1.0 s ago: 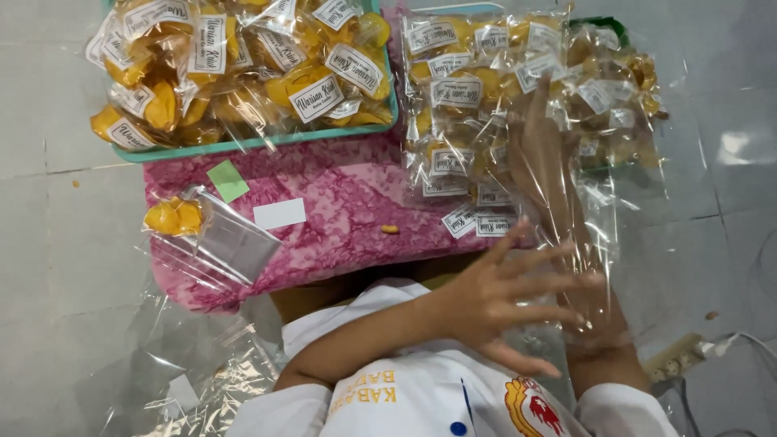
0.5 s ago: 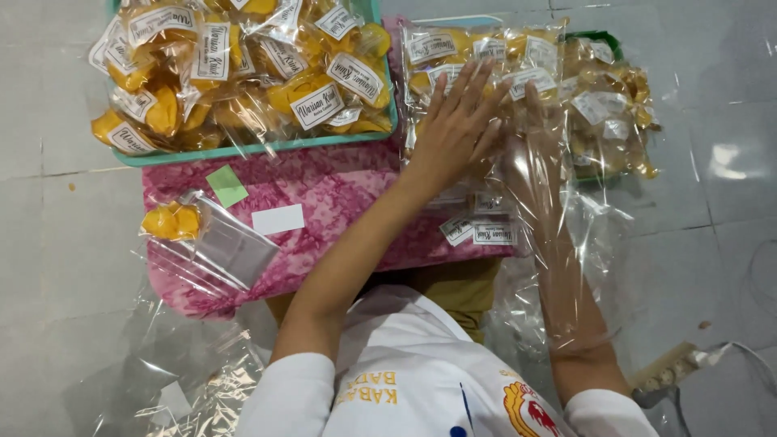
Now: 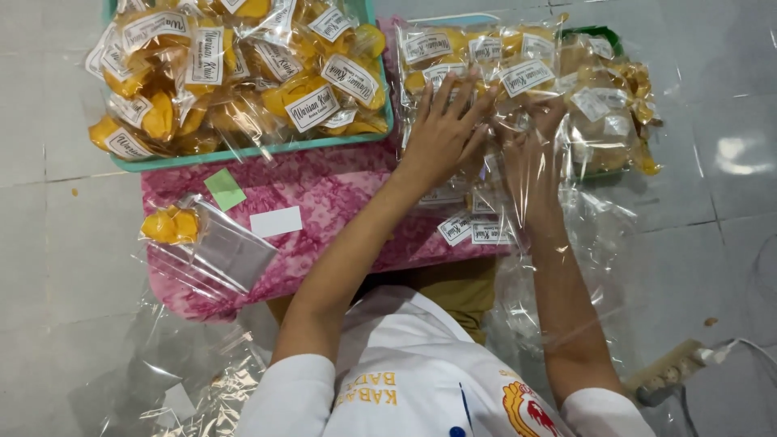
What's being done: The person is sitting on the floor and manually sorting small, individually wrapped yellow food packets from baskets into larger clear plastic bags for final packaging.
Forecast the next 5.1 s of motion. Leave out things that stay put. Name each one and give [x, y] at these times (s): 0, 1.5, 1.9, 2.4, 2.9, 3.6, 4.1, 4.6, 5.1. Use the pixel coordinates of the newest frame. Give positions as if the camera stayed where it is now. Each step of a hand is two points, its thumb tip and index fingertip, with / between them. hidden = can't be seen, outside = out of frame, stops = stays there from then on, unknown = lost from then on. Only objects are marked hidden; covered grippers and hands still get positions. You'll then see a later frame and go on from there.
left hand: [484, 127]/[492, 86] [496, 142]/[502, 96] [467, 131]/[501, 98] [465, 130]/[496, 95] [479, 127]/[523, 84] [506, 100]/[522, 74] [511, 99]/[521, 74] [493, 109]/[521, 77] [523, 97]/[516, 83]
right hand: [497, 129]/[532, 103] [513, 136]/[508, 118] [508, 144]/[509, 106] [514, 154]/[511, 123] [511, 150]/[508, 124] [515, 147]/[516, 116] [513, 143]/[516, 113] [513, 149]/[520, 109] [496, 164]/[498, 126]

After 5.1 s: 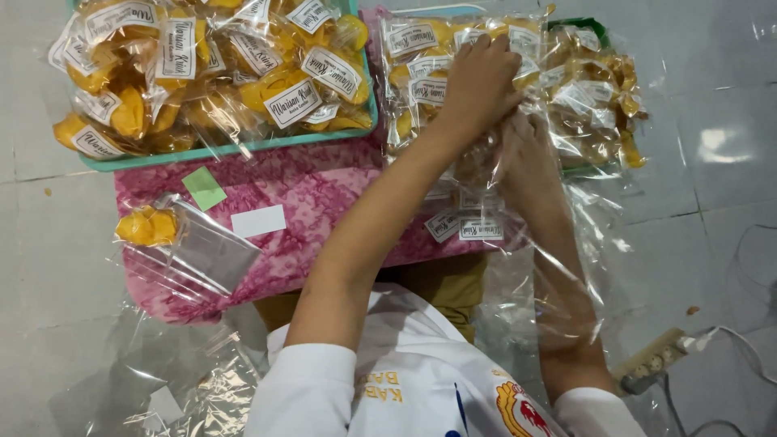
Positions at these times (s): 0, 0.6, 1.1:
right hand: [487, 158]/[489, 119] [493, 152]/[495, 127] [500, 144]/[511, 106]

